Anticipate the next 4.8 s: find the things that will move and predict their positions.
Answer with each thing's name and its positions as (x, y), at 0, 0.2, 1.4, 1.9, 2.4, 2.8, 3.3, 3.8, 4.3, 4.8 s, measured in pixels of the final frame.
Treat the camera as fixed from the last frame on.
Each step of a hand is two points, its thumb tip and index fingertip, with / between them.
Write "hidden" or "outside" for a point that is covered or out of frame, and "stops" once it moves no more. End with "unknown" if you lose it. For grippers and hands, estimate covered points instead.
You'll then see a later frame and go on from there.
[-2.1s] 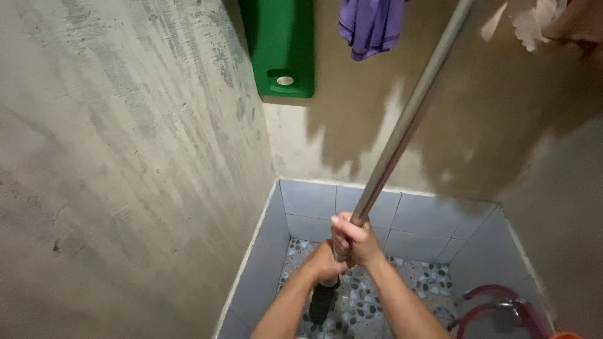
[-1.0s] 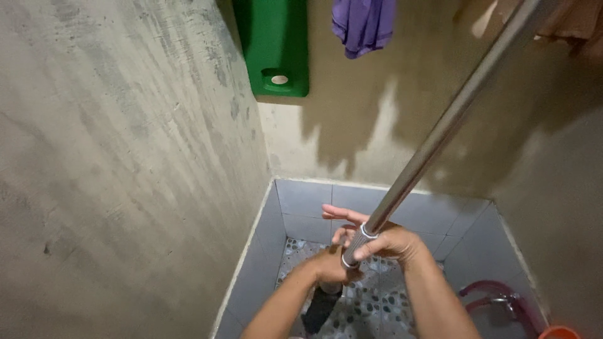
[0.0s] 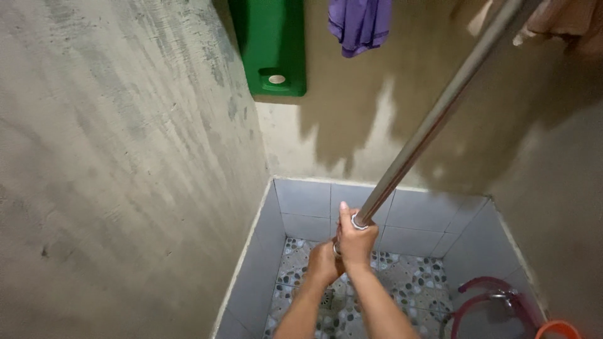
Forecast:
mop with metal handle and dark head: (358, 224) (355, 229) (365, 240) (363, 213) (363, 213) (364, 216) (352, 215) (363, 228) (360, 229) (358, 227)
left hand: (350, 258)/(343, 252) (343, 255)/(339, 249) (377, 293)/(368, 291) (359, 255)/(353, 250) (352, 247)/(348, 242) (354, 252)/(348, 244) (350, 252)/(343, 240) (368, 286)/(359, 281) (340, 293)/(337, 272) (358, 269)/(350, 275)
right hand: (343, 205)/(340, 222) (345, 210)/(339, 226) (345, 241)/(352, 250) (347, 198)/(349, 212) (351, 199)/(347, 214) (351, 202)/(348, 215) (337, 207)/(344, 215) (349, 213)/(356, 222) (360, 202)/(361, 212) (350, 209)/(352, 206)

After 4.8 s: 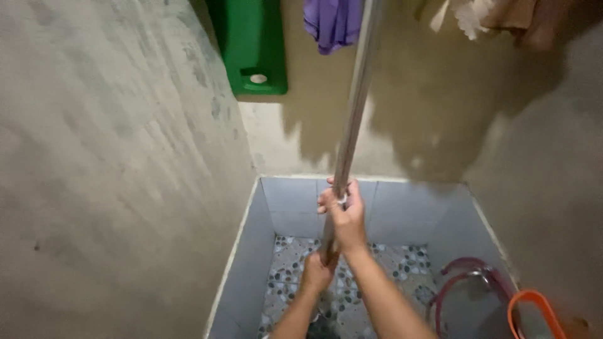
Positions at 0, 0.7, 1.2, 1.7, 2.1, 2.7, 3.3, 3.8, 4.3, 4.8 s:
mop with metal handle and dark head: (336, 212) (347, 203) (366, 175) (423, 136) (440, 146) (399, 168) (369, 192) (425, 198) (452, 270) (442, 336)
left hand: (339, 253)/(332, 259) (332, 270)/(326, 260) (332, 250)/(323, 235) (333, 265)/(334, 249) (349, 265)/(344, 239) (352, 262)/(346, 232) (363, 263)/(359, 257) (401, 253)/(393, 244) (461, 287)/(452, 255) outside
right hand: (325, 192)/(328, 190) (325, 196)/(336, 197) (324, 220)/(327, 227) (342, 203)/(342, 213) (354, 209)/(355, 227) (344, 214)/(345, 228) (357, 201)/(369, 176) (420, 181)/(416, 192) (499, 261)/(502, 254) outside

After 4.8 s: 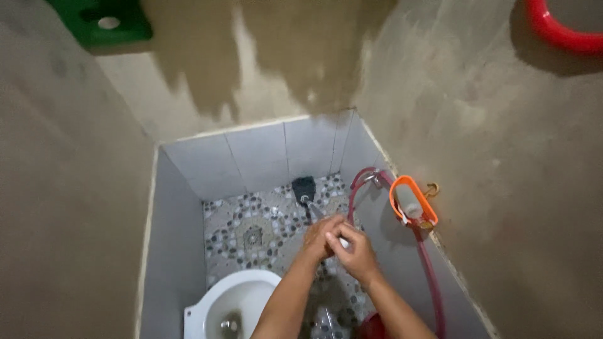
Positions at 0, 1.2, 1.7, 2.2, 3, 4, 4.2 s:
mop with metal handle and dark head: (318, 216) (321, 237) (323, 240) (333, 323) (264, 225) (352, 305) (347, 308)
left hand: (343, 236)/(344, 229) (358, 277)/(356, 276) (368, 277)/(366, 267) (381, 338)/(378, 332) (301, 255)/(298, 251) (383, 329)/(376, 315) outside/(374, 331)
right hand: (327, 235)/(329, 238) (360, 265)/(358, 283) (368, 257)/(366, 277) outside (284, 250)/(293, 258) outside outside

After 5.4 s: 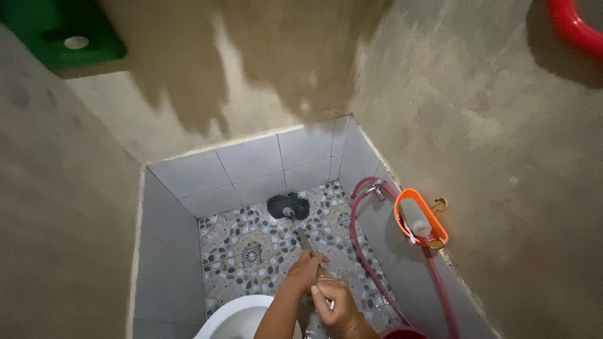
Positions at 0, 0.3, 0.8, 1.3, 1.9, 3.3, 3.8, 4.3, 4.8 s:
mop with metal handle and dark head: (305, 242) (325, 274) outside (358, 316) (353, 231) outside (197, 287) (218, 257) (307, 305)
left hand: (322, 276)/(325, 261) (346, 305)/(344, 292) outside outside/(364, 336) (386, 262)/(384, 254) outside (240, 301)/(233, 306) (263, 275)/(258, 272) (352, 318)/(342, 312)
right hand: (315, 288)/(326, 298) (339, 327)/outside outside outside (392, 251)/(390, 267) outside outside (248, 313)/(259, 311) outside

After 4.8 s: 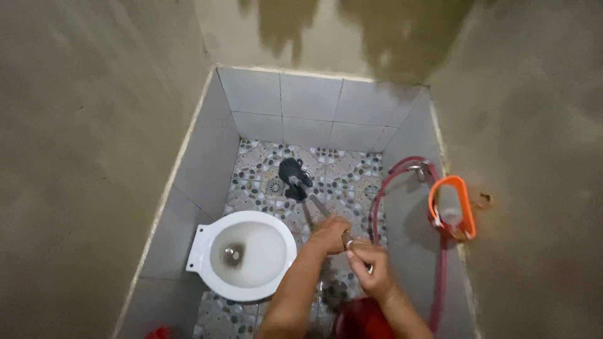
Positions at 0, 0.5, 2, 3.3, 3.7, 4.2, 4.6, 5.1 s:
mop with metal handle and dark head: (321, 208) (339, 252) (328, 222) (379, 191) (375, 187) (351, 232) (341, 238) (369, 178)
left hand: (353, 241)/(346, 235) (359, 286)/(356, 281) (346, 267)/(339, 261) (396, 216)/(393, 219) (396, 229)/(389, 230) (338, 282)/(345, 271) (349, 268)/(351, 264) (371, 215)/(374, 215)
right hand: (349, 254)/(358, 262) (355, 326)/(366, 333) (321, 280)/(329, 294) (393, 231)/(387, 238) (385, 224)/(386, 239) (312, 295)/(324, 303) (312, 312)/(326, 323) (359, 214)/(366, 229)

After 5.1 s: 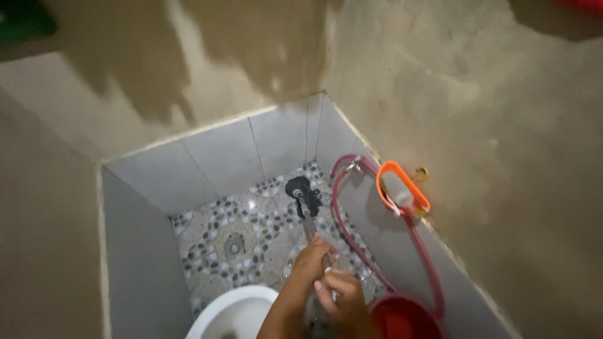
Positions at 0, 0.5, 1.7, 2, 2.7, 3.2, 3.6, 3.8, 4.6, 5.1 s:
mop with metal handle and dark head: (310, 229) (307, 178) (346, 314) (339, 272) (333, 196) (347, 259) outside outside (300, 306) (281, 244)
left hand: (331, 256)/(333, 255) (322, 197)/(326, 204) outside (355, 317)/(357, 308) (353, 226)/(352, 223) (381, 275)/(375, 270) outside outside (338, 321)/(334, 319) (316, 261)/(313, 253)
right hand: (318, 285)/(332, 296) (316, 213)/(326, 228) outside outside (344, 255)/(357, 259) (401, 310)/(419, 319) outside outside outside (333, 291)/(351, 288)

